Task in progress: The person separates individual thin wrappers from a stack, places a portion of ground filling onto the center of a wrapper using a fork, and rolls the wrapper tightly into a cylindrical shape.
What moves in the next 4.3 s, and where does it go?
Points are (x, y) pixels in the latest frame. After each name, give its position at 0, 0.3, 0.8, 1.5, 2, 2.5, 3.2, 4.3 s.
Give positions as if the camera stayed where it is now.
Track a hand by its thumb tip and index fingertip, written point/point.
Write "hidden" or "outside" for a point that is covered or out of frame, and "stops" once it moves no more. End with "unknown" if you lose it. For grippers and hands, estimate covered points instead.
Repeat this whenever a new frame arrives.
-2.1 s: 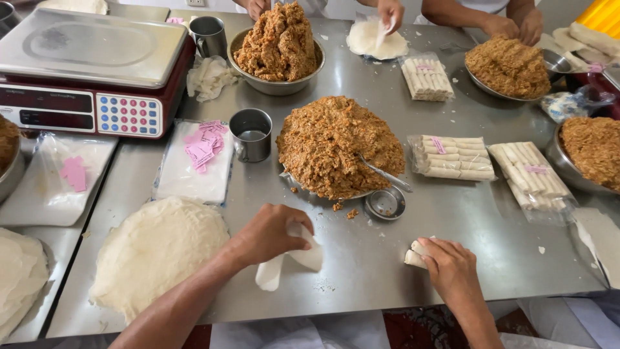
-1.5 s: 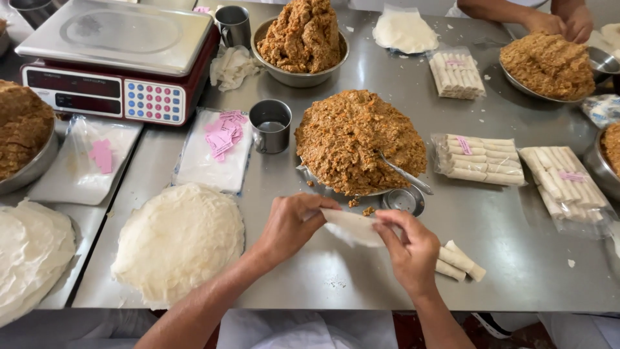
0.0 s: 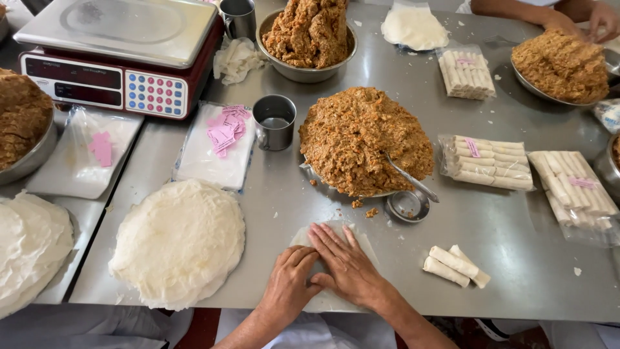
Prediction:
thin white wrapper (spring roll): (331, 266) (338, 268) (343, 267) (342, 266) (341, 267) (336, 268) (335, 267) (346, 251)
metal fork: (410, 178) (410, 178) (455, 171) (430, 200) (425, 196) (379, 254) (361, 275) (418, 181)
left hand: (322, 277)/(319, 255) (336, 281)/(319, 248) (335, 268)/(325, 245) (334, 270)/(325, 251) (328, 270)/(321, 251) (298, 266)/(305, 255) (327, 307)/(324, 298) (317, 241)/(319, 245)
right hand: (310, 281)/(309, 232) (361, 218)/(368, 203) (496, 180)/(470, 169) (452, 209)/(441, 202) (441, 205)/(431, 196) (401, 267)/(388, 255) (384, 281)/(372, 275) (407, 183)/(395, 164)

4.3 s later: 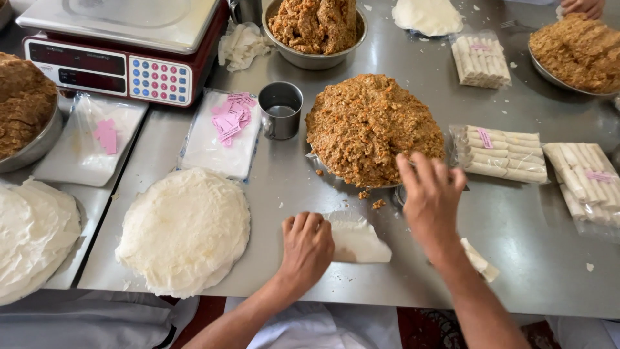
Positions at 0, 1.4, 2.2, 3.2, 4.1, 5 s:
thin white wrapper (spring roll): (351, 242) (337, 239) (340, 236) (337, 241) (340, 231) (374, 257)
left hand: (321, 232)/(323, 236) (320, 271)/(350, 252) (336, 260)/(339, 243) (334, 254)/(333, 244) (333, 229)/(328, 226) (360, 244)/(364, 249)
right hand: (414, 174)/(402, 155) (372, 258)/(368, 248) (348, 255)/(342, 236) (342, 256)/(342, 242) (354, 236)/(351, 228) (384, 269)/(383, 250)

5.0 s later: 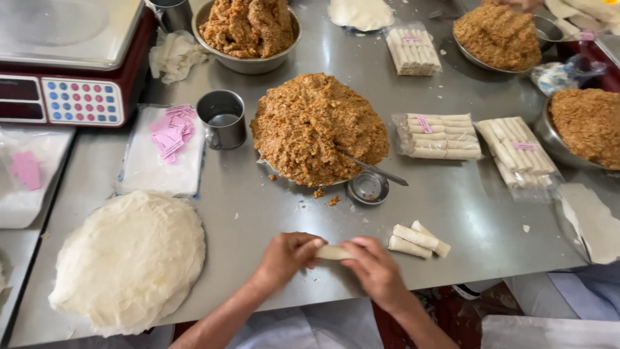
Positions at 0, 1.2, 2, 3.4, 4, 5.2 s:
thin white wrapper (spring roll): (332, 252) (434, 229) stops
thin white wrapper (spring roll): hidden (116, 261) (129, 214) (280, 263) (291, 260) (294, 259)
left hand: (320, 242)/(326, 245) (122, 306)/(120, 298) (91, 220)/(91, 212) (281, 272)/(269, 253) (281, 276)/(266, 247) (283, 265)/(270, 244)
right hand: (345, 262)/(342, 243) (160, 284)/(152, 280) (164, 187)/(140, 179) (277, 268)/(273, 228) (337, 198)/(339, 183) (388, 187)/(381, 180)

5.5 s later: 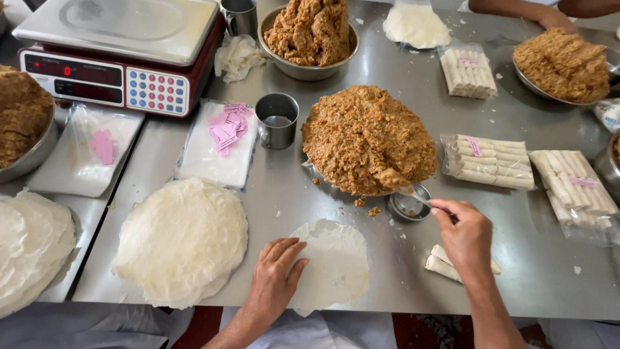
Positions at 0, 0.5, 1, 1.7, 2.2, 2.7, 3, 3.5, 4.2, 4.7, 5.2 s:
thin white wrapper (spring roll): (329, 265) (328, 262) (325, 264) (337, 249) (325, 254) (328, 248) (319, 246) (327, 246) stops
metal fork: (418, 197) (356, 270) (351, 276) (424, 197) stops
left hand: (305, 259)/(303, 243) (300, 263)/(304, 254) (298, 303)/(311, 296) (318, 245)/(320, 236) (301, 269)/(303, 266) (309, 276)/(336, 258) (279, 269)/(296, 250) (322, 264)/(320, 251) (324, 270)/(324, 259) (325, 265)/(326, 247) (325, 250)/(322, 245)
right hand: (435, 211)/(432, 202) (374, 276)/(368, 270) (375, 280)/(365, 273) (402, 201)/(388, 183) (346, 280)/(329, 258) (363, 264)/(359, 258) (335, 268)/(328, 260) (336, 269)/(332, 256) (334, 260)/(329, 249) stops

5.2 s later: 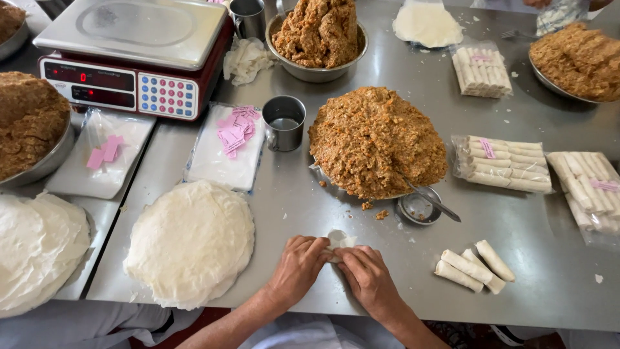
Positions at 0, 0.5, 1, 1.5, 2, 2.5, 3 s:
thin white wrapper (spring roll): (337, 247) (335, 245) (337, 237) (342, 228) (367, 266) (480, 264) (489, 253)
left hand: (330, 252)/(327, 248) (333, 249)/(328, 242) (330, 236)/(329, 230) (332, 229)/(339, 218) (373, 266)/(370, 262) (367, 271)/(366, 255) (217, 283)/(205, 259)
right hand: (339, 263)/(336, 251) (341, 255)/(341, 242) (351, 246)/(348, 236) (347, 239)/(348, 220) (372, 275)/(374, 254) (479, 281)/(487, 265) (490, 250)/(490, 240)

